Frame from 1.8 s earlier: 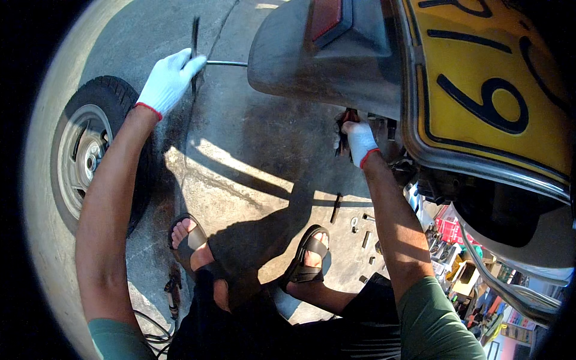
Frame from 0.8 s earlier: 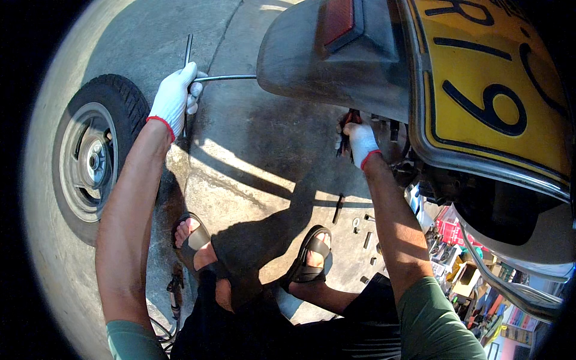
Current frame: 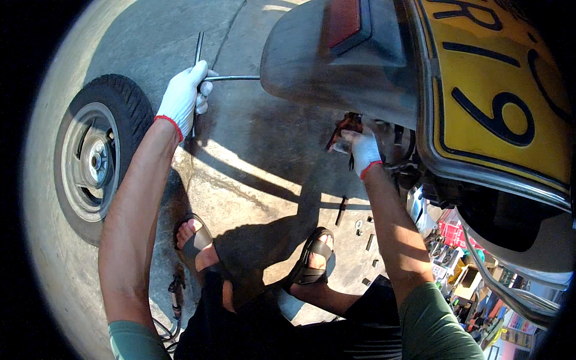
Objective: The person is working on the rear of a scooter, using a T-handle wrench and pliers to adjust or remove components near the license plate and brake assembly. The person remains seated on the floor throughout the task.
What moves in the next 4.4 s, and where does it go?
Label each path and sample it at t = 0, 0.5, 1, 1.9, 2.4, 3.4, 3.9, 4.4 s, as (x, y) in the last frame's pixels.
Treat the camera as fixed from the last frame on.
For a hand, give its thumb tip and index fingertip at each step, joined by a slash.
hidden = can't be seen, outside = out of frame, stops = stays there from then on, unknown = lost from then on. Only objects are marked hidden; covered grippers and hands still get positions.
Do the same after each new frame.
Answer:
metal T-handle wrench: (210, 79) (212, 76) (211, 76) (206, 77) (215, 67) (210, 60) (207, 67) (221, 62)
left hand: (203, 62)/(211, 75) (206, 60)/(215, 72) (204, 58)/(213, 70) (194, 64)/(196, 50) (212, 72)/(211, 61) (202, 54)/(207, 43) (202, 57)/(196, 73) (210, 55)/(209, 53)
right hand: (346, 130)/(347, 125) (354, 124)/(353, 120) (352, 128)/(349, 128) (380, 116)/(365, 109) (385, 121)/(365, 110) (360, 122)/(356, 120) (350, 127)/(347, 125) (356, 129)/(354, 130)

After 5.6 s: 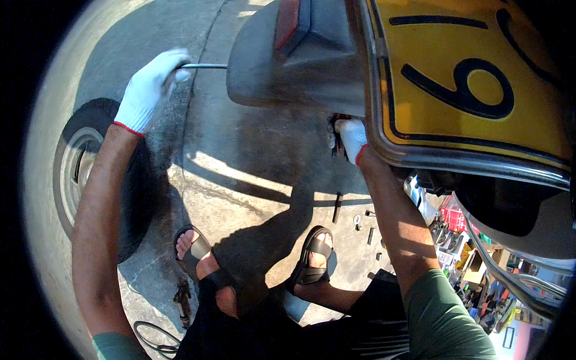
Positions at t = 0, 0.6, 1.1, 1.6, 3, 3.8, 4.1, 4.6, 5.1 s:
metal T-handle wrench: (189, 66) (188, 68) (188, 66) (189, 79) (193, 66) (185, 66) (186, 67) (187, 67) (189, 55)
left hand: (184, 69)/(183, 54) (175, 76)/(185, 54) (174, 79)/(186, 52) (185, 71)/(189, 77) (183, 62)/(176, 60) (180, 61)/(176, 55) (180, 60)/(182, 45) (183, 61)/(173, 75) (188, 41)/(183, 53)

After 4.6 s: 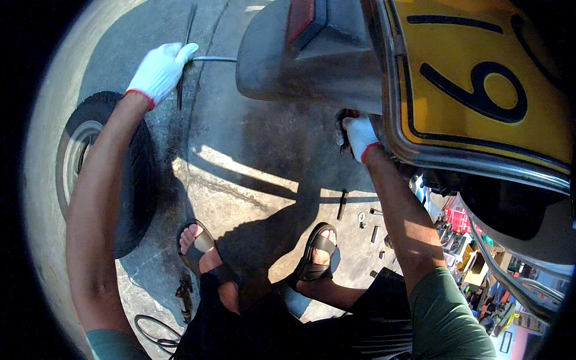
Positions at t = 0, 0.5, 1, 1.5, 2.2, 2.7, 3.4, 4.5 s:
metal T-handle wrench: (198, 58) (200, 47) (200, 54) (202, 65) (220, 94) (221, 136) (219, 127) (208, 139)
red-handled pliers: (347, 118) (345, 118) (334, 130) (316, 163) (321, 164) (319, 164) (331, 139) (336, 132)
left hand: (195, 52)/(184, 66) (200, 33)/(195, 45) (187, 53)/(191, 47) (196, 80)/(198, 67) (214, 81)/(211, 64) (224, 119)/(228, 131) (215, 114)/(228, 117) (208, 122)/(221, 129)
right hand: (343, 120)/(341, 120) (343, 121)/(341, 116) (343, 137)/(341, 135) (315, 177)/(309, 168) (318, 175)/(312, 166) (320, 171)/(312, 168) (331, 159)/(326, 154) (347, 125)/(352, 117)

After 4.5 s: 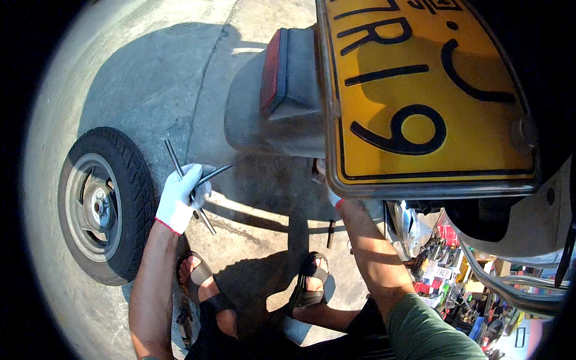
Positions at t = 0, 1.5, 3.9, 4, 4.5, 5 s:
metal T-handle wrench: (200, 181) (191, 140) (183, 107) (180, 97) (187, 103) (185, 103)
red-handled pliers: (316, 166) (317, 164) (330, 152) (330, 152) (328, 154) (327, 160)
left hand: (199, 166)/(211, 171) (189, 132)/(192, 129) (179, 97)/(178, 79) (172, 102)/(185, 77) (185, 90)/(178, 107) (178, 104)/(182, 98)
right hand: (325, 159)/(330, 151) (325, 159)/(321, 161) (326, 162)/(321, 157) (325, 162)/(320, 158) (323, 164)/(319, 159) (322, 155)/(320, 153)

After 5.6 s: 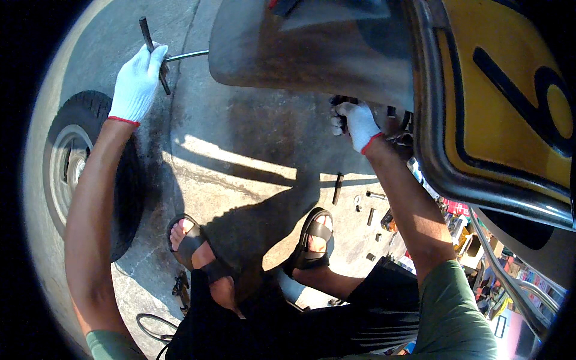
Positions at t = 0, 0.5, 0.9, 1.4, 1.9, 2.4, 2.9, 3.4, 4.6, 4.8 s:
metal T-handle wrench: (169, 59) (166, 45) (170, 48) (162, 43) (170, 53) (160, 44) (162, 44) (166, 50) (166, 53) (169, 57)
left hand: (162, 51)/(162, 52) (155, 47)/(164, 31) (159, 47)/(160, 52) (150, 49)/(164, 23) (166, 43)/(157, 46) (155, 51)/(163, 32) (155, 49)/(163, 20) (158, 47)/(153, 41) (159, 50)/(160, 44) (164, 43)/(160, 48)

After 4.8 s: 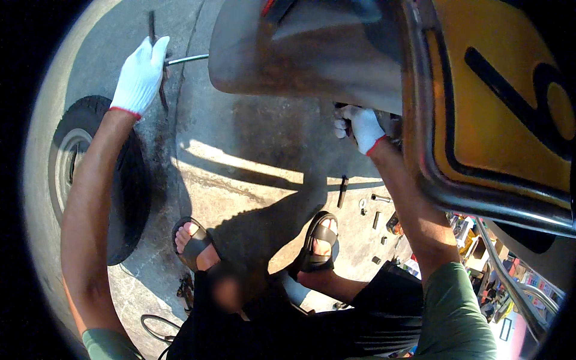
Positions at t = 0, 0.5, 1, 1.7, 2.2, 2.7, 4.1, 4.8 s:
metal T-handle wrench: (171, 62) (165, 54) (173, 66) (164, 51) (171, 55) (175, 69) (166, 49) (174, 56)
left hand: (166, 49)/(162, 53) (150, 67)/(166, 37) (172, 49)/(161, 72) (152, 57)/(163, 37) (175, 39)/(171, 58) (167, 61)/(162, 73) (154, 55)/(164, 31) (174, 42)/(164, 65)

